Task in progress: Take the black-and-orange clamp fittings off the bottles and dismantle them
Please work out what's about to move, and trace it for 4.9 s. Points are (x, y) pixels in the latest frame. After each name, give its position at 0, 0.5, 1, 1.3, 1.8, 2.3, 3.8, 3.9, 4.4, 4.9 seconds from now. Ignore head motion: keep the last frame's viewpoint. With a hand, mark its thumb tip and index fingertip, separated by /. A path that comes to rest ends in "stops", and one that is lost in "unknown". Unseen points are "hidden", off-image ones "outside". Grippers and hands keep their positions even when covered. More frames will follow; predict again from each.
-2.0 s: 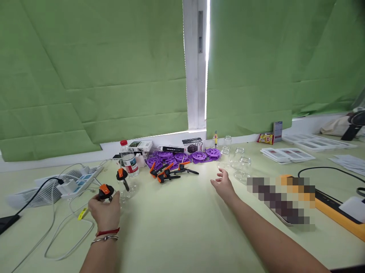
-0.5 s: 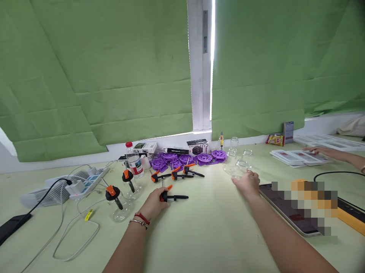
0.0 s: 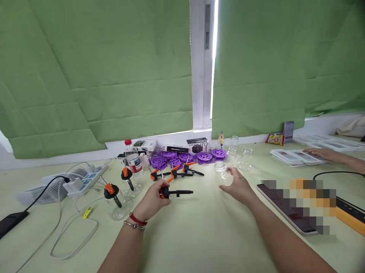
black-and-orange fitting with tube: (171, 193) (178, 191) (184, 195) (184, 196) (182, 195) (182, 197) (183, 201) (182, 202) (184, 202) (180, 197)
clear flask-shaped bottle: (223, 174) (204, 192) (199, 196) (199, 197) (199, 199) (197, 202) (198, 202) (196, 204) (199, 203) (193, 195)
left hand: (172, 201)/(170, 188) (181, 199)/(177, 186) (186, 203)/(183, 188) (187, 205)/(184, 190) (171, 185)/(180, 189) (175, 185)/(181, 191) (176, 187)/(180, 199) (175, 186)/(179, 199) (180, 188)/(180, 199) (173, 186)/(175, 196)
right hand: (223, 183)/(226, 169) (216, 199)/(204, 182) (207, 206)/(197, 186) (207, 206)/(196, 186) (200, 211)/(198, 186) (198, 217)/(196, 199) (201, 218)/(199, 181) (201, 225)/(197, 185) (206, 190)/(198, 187) (208, 200)/(201, 180)

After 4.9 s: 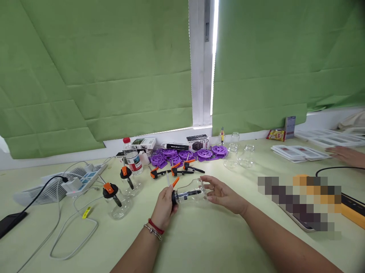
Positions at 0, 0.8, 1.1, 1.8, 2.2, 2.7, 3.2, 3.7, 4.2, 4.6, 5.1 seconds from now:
black-and-orange fitting with tube: (181, 196) (182, 197) (184, 199) (182, 199) (180, 198) (180, 197) (179, 198) (171, 188) (141, 181) (137, 181) (138, 183)
clear flask-shaped bottle: (194, 193) (195, 195) (197, 198) (196, 199) (194, 197) (194, 197) (194, 198) (188, 199) (148, 193) (144, 193) (142, 194)
left hand: (173, 184)/(175, 194) (175, 185)/(177, 196) (177, 185)/(178, 196) (176, 185)/(178, 196) (174, 185)/(178, 194) (172, 184)/(176, 195) (173, 183)/(177, 195) (175, 186)/(169, 182) (147, 180)/(140, 180) (143, 180)/(129, 173) (177, 188)/(169, 175)
right hand: (210, 198)/(202, 178) (206, 204)/(199, 179) (206, 187)/(198, 194) (205, 192)/(201, 195) (205, 197)/(199, 185) (204, 212)/(198, 183) (203, 212)/(198, 184) (197, 219)/(194, 186) (202, 206)/(197, 185) (201, 176)/(200, 168) (206, 175)/(202, 175)

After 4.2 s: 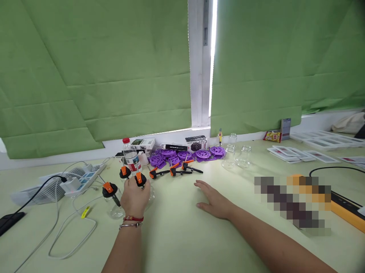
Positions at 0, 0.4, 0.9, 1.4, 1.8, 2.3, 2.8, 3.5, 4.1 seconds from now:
black-and-orange fitting with tube: (189, 168) (189, 168) (192, 168) (176, 190) (174, 189) (173, 189) (175, 189) (181, 194) (182, 195)
clear flask-shaped bottle: (229, 157) (229, 157) (229, 157) (229, 157) (228, 157) (209, 171) (203, 186) (194, 194) (194, 194)
left hand: (147, 180)/(139, 180) (143, 179)/(129, 173) (176, 187)/(168, 175) (175, 184)/(175, 187) (174, 183)/(173, 187) (171, 181)/(171, 186) (171, 181)/(171, 187) (176, 184)/(179, 191) (179, 185)/(181, 190)
right hand: (200, 205)/(195, 184) (199, 176)/(198, 168) (204, 175)/(201, 175) (216, 163)/(227, 152) (223, 159)/(233, 155) (207, 176)/(212, 169) (214, 190)/(203, 176) (196, 203)/(192, 185) (196, 203)/(191, 186)

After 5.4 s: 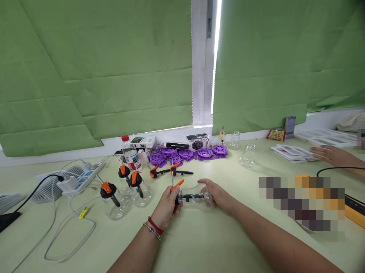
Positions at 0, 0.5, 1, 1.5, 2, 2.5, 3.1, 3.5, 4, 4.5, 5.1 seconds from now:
right hand: (206, 180)/(198, 183) (206, 197)/(198, 179) (207, 184)/(199, 182) (206, 183)/(205, 198) (207, 192)/(200, 178) (206, 193)/(200, 174) (206, 183)/(200, 192) (207, 199)/(199, 178) (205, 196)/(198, 176) (205, 184)/(200, 193) (206, 186)/(197, 187)

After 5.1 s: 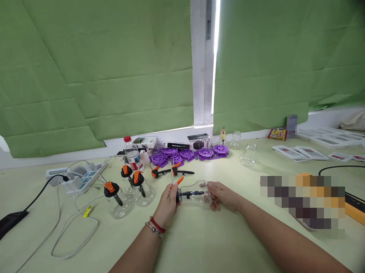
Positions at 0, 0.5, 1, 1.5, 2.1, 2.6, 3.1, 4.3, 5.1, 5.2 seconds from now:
black-and-orange fitting with tube: (184, 195) (182, 193) (184, 194) (182, 193) (184, 194) (183, 195) (165, 183) (153, 174) stops
clear flask-shaped bottle: (197, 193) (196, 190) (197, 193) (195, 191) (197, 192) (197, 193) (169, 196) (158, 185) stops
left hand: (178, 182)/(181, 190) (174, 182)/(179, 190) (178, 182)/(181, 190) (175, 182)/(179, 190) (178, 182)/(180, 192) (178, 183)/(179, 191) (173, 183)/(166, 177) (156, 180)/(154, 170) (180, 193)/(182, 179) (178, 192)/(180, 178)
right hand: (207, 185)/(198, 186) (208, 198)/(200, 176) (206, 182)/(202, 194) (206, 199)/(199, 177) (205, 181)/(201, 190) (205, 181)/(201, 193) (195, 202)/(189, 195) (206, 184)/(206, 179) (239, 156)/(253, 150) (239, 157)/(253, 153)

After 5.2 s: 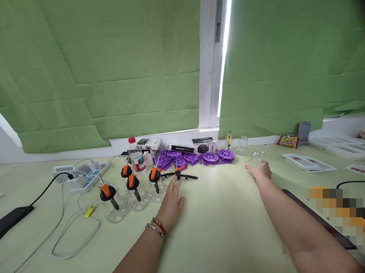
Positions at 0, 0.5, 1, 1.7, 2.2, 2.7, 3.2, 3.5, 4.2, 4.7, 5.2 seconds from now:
black-and-orange fitting with tube: (182, 175) (182, 176) (188, 182) (187, 196) (190, 200) (192, 203) (191, 203) (192, 203) (191, 199) (190, 202) (191, 203)
clear flask-shaped bottle: (255, 161) (236, 165) (224, 168) (226, 195) (215, 204) (211, 207) (211, 206) (211, 207) (209, 201) (209, 206) (207, 206)
left hand: (181, 198)/(183, 183) (179, 186)/(181, 170) (186, 190)/(187, 179) (188, 205)/(183, 193) (192, 210)/(187, 195) (194, 214)/(190, 198) (193, 212)/(192, 195) (195, 210)/(195, 195) (186, 197)/(190, 192) stops
right hand: (246, 163)/(261, 161) (229, 173)/(240, 164) (220, 177)/(227, 164) (241, 204)/(223, 183) (224, 214)/(209, 191) (219, 219)/(205, 195) (217, 222)/(210, 192) (215, 202)/(209, 193) (217, 211)/(210, 183) (215, 209)/(209, 190) (217, 190)/(208, 192)

